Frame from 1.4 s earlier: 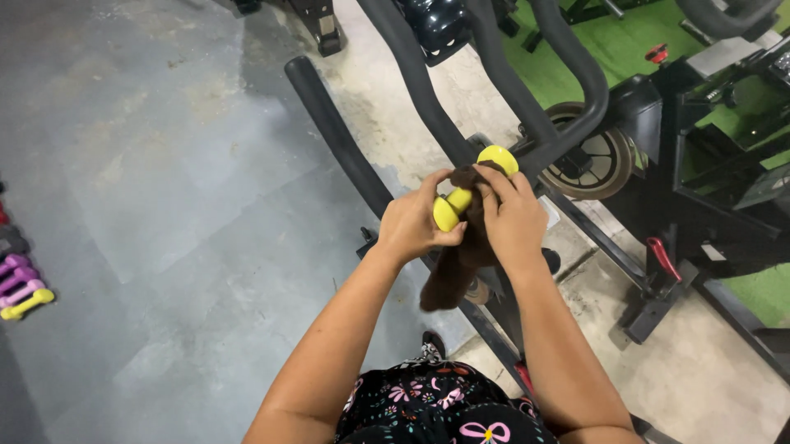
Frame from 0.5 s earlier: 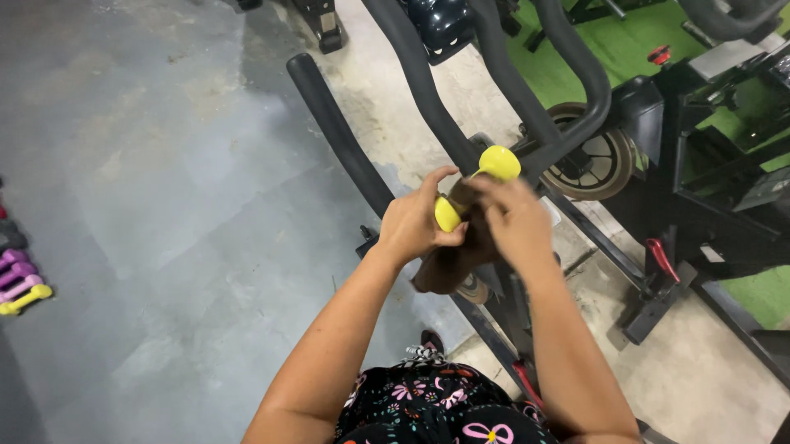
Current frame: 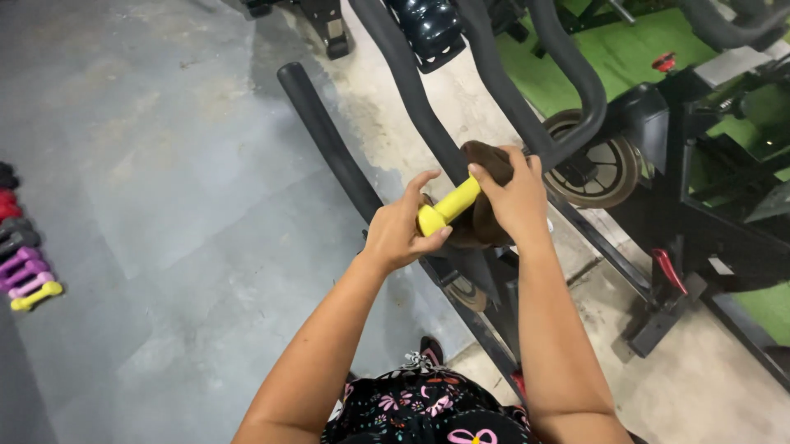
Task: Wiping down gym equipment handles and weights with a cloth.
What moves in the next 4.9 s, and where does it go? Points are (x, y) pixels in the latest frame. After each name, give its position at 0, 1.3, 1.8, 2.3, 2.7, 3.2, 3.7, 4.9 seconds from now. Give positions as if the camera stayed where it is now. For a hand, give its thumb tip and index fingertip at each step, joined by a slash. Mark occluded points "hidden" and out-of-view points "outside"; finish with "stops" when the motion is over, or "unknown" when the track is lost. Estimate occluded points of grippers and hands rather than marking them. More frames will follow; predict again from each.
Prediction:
yellow dumbbell: (459, 199) (458, 197) (464, 199) (461, 205) (465, 210) (466, 210) (474, 217) (419, 225)
brown cloth: (483, 201) (486, 210) (457, 247) (467, 217) (464, 244) (475, 216) (467, 208) (492, 257)
left hand: (450, 235)/(432, 172) (457, 233)/(430, 204) (453, 239)/(432, 207) (454, 243)/(432, 207) (451, 253)/(445, 215) (449, 253)/(443, 216) (450, 262)/(437, 205) (430, 257)/(424, 217)
right hand: (471, 168)/(497, 152) (492, 182)/(499, 156) (467, 242)/(463, 196) (472, 225)/(460, 181) (488, 213)/(468, 183) (473, 229)/(461, 185) (469, 231)/(454, 213) (483, 242)/(487, 195)

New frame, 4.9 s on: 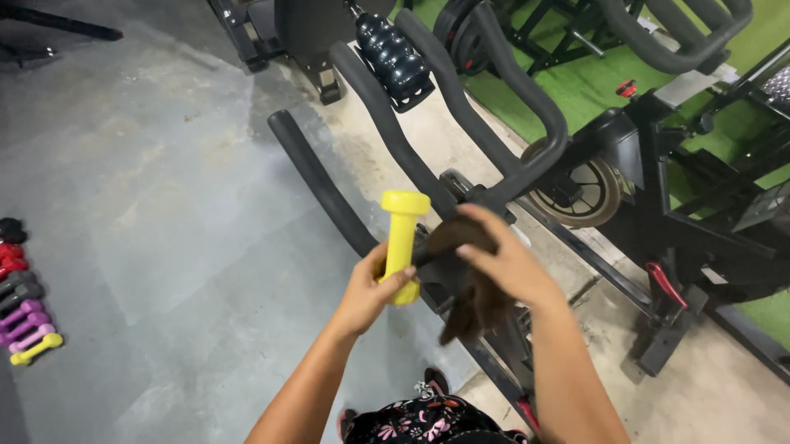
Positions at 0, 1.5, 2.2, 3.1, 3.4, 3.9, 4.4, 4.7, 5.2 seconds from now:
yellow dumbbell: (401, 245) (450, 222) (444, 211) (436, 216) (436, 215) (443, 208) (447, 209) (441, 209) (439, 209)
brown cloth: (470, 271) (473, 237) (470, 217) (463, 235) (467, 231) (475, 225) (472, 222) (470, 223) (466, 233)
left hand: (411, 274)/(406, 239) (455, 249)/(442, 217) (450, 227)/(423, 215) (445, 236)/(417, 223) (445, 234)/(417, 224) (447, 230)/(421, 222) (446, 231)/(421, 221) (441, 226)/(418, 221) (442, 229)/(418, 210)
right hand: (460, 258)/(461, 214) (438, 175)/(443, 177) (455, 180)/(452, 170) (449, 169)/(460, 169) (442, 172)/(455, 175) (438, 174)/(444, 188) (465, 148)/(455, 155) (456, 173)/(451, 168) (452, 161)/(458, 168)

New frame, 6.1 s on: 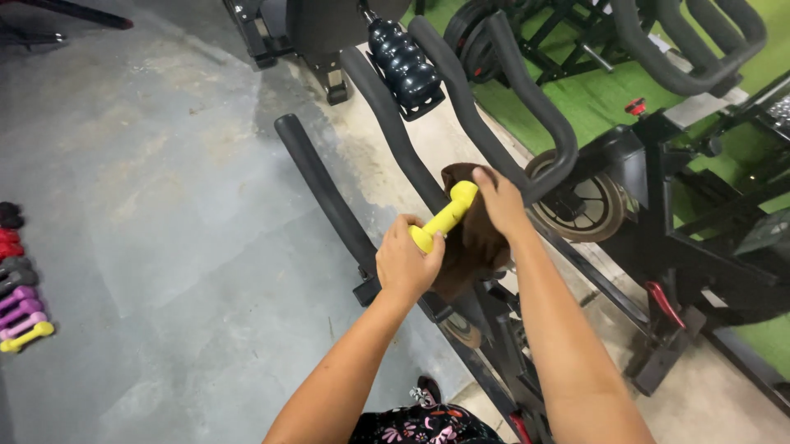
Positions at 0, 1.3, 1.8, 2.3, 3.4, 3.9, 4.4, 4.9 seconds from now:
brown cloth: (473, 237) (472, 245) (475, 239) (466, 221) (472, 243) (462, 251) stops
right hand: (476, 172)/(479, 171) (462, 173)/(461, 182) (480, 161)/(479, 172) (462, 218)/(472, 191) (456, 174)/(454, 193) (469, 189)/(471, 184) (464, 206)/(477, 187) (446, 184)/(462, 182)

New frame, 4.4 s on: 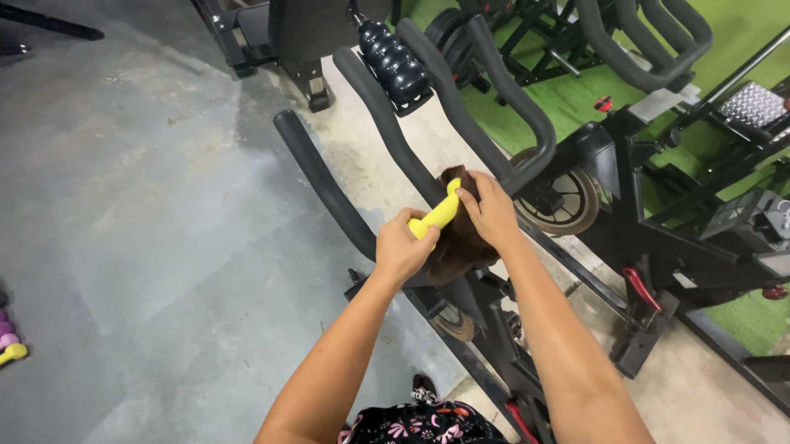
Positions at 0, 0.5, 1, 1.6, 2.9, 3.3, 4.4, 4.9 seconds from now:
yellow dumbbell: (439, 212) (434, 209) (441, 203) (443, 203) (448, 207) (448, 194) (236, 316) (138, 403)
brown cloth: (460, 237) (462, 238) (466, 230) (471, 221) (469, 216) (469, 216) (469, 216) hidden
left hand: (435, 226)/(424, 217) (439, 223)/(424, 205) (437, 215)/(421, 208) (437, 217)/(422, 209) (435, 229)/(393, 197) (404, 223)/(371, 196) (249, 340)/(262, 323) (122, 433)/(136, 419)
right hand: (459, 190)/(471, 172) (442, 171)/(455, 169) (471, 158)/(466, 166) (477, 146)/(477, 144) (449, 228)/(423, 210) (445, 215)/(428, 183) (213, 317)/(213, 302) (124, 418)/(125, 398)

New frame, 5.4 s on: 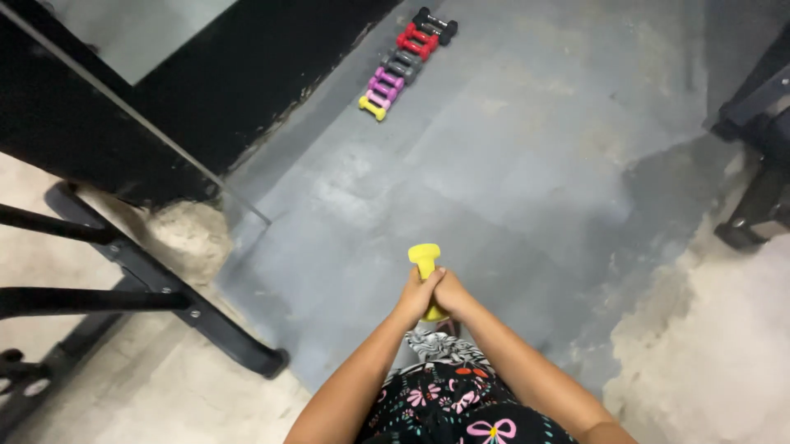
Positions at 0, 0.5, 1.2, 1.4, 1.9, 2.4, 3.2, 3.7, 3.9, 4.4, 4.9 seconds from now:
yellow dumbbell: (428, 280) (490, 258) (507, 188) (504, 154) (508, 110) (523, 94) (474, 72) (450, 57) (446, 38) (437, 42) (404, 41)
left hand: (440, 268)/(436, 264) (495, 249)/(484, 248) (513, 179)/(503, 185) (507, 148)/(501, 159) (508, 108)/(503, 122) (520, 84)/(516, 96) (471, 62)/(469, 73) (444, 51)/(444, 63) (440, 33)/(438, 45) (430, 36)/(430, 46) (401, 43)/(400, 53)
right hand: (424, 273)/(417, 276) (489, 259)/(486, 255) (508, 187)/(505, 188) (503, 154)/(502, 158) (508, 112)/(504, 114) (523, 95)/(515, 96) (474, 73)/(469, 75) (451, 60)/(444, 62) (447, 41)/(442, 47) (439, 49)/(432, 57) (409, 48)/(408, 54)

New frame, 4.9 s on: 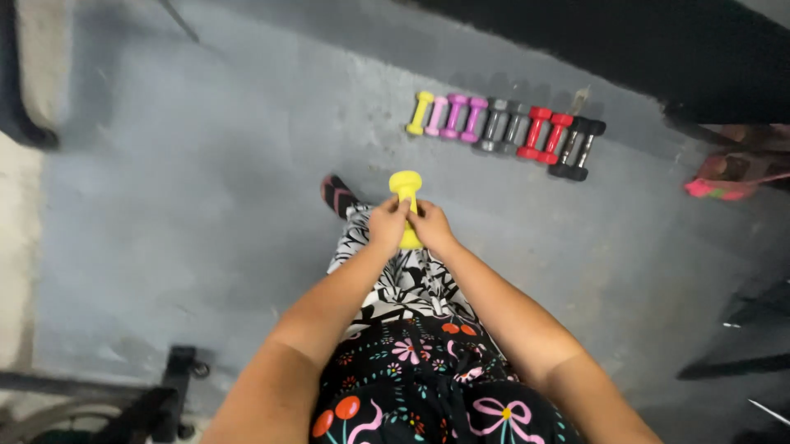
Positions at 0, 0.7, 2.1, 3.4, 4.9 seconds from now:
yellow dumbbell: (407, 208) (409, 151) (402, 99) hidden hidden
left hand: (407, 202)/(404, 198) (404, 174)/(410, 176) (408, 171)/(403, 155) (319, 215)/(312, 211) (22, 308)/outside
right hand: (408, 213)/(407, 208) (410, 159)/(409, 155) (406, 157)/(402, 142) (313, 215)/(290, 194) (24, 309)/outside

